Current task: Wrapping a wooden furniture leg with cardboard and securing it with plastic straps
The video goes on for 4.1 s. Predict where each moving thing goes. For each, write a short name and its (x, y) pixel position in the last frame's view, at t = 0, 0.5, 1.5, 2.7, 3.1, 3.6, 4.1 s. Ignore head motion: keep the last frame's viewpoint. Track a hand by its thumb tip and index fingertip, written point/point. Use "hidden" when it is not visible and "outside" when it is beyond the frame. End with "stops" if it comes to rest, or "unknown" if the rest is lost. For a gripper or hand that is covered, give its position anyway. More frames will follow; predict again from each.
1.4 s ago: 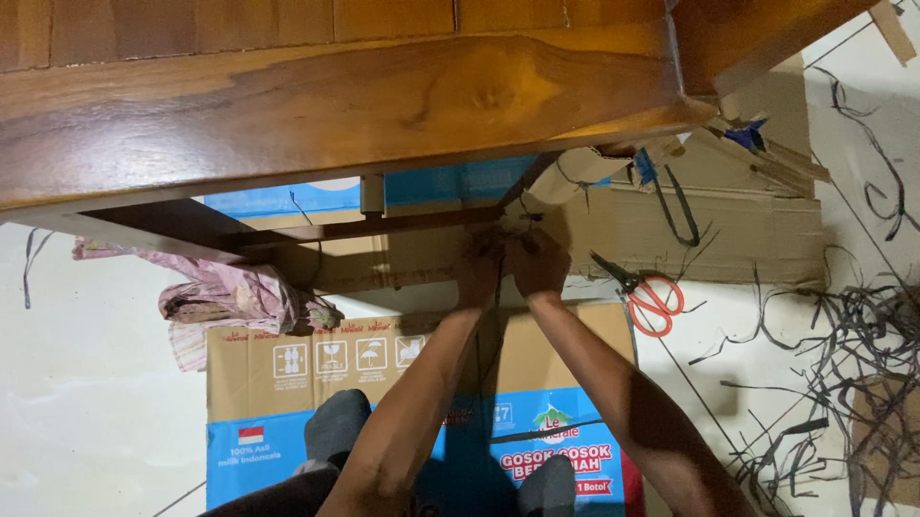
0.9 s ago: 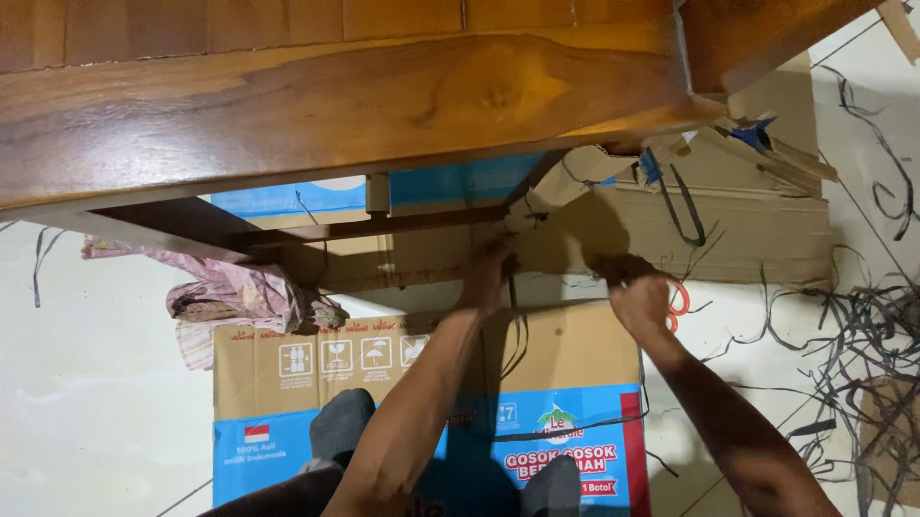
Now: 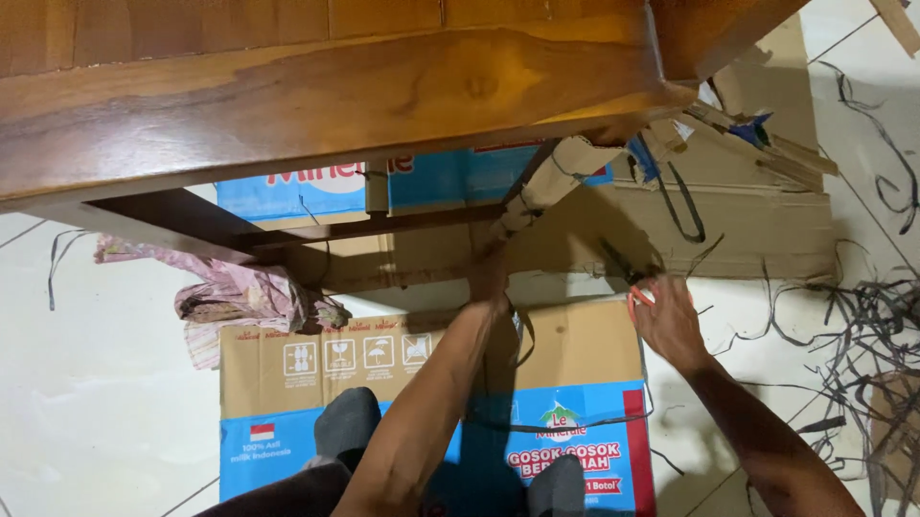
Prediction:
orange-handled scissors: (635, 283) (557, 291) (540, 271) (607, 307) (618, 314) stops
long black plastic strap: (520, 345) (483, 361) (483, 360) (490, 378) (567, 352) (553, 342) (462, 373)
left hand: (498, 248)/(500, 259) (494, 256)/(492, 261) (499, 257)/(495, 260) (509, 276)/(510, 288) (574, 275)/(578, 281) (498, 292)/(505, 285) (354, 312)/(351, 300)
right hand: (641, 307)/(645, 286) (558, 306)/(555, 301) (542, 284)/(527, 269) (608, 325)/(605, 300) (594, 323)/(586, 292) (574, 260)/(572, 277) (404, 333)/(437, 340)

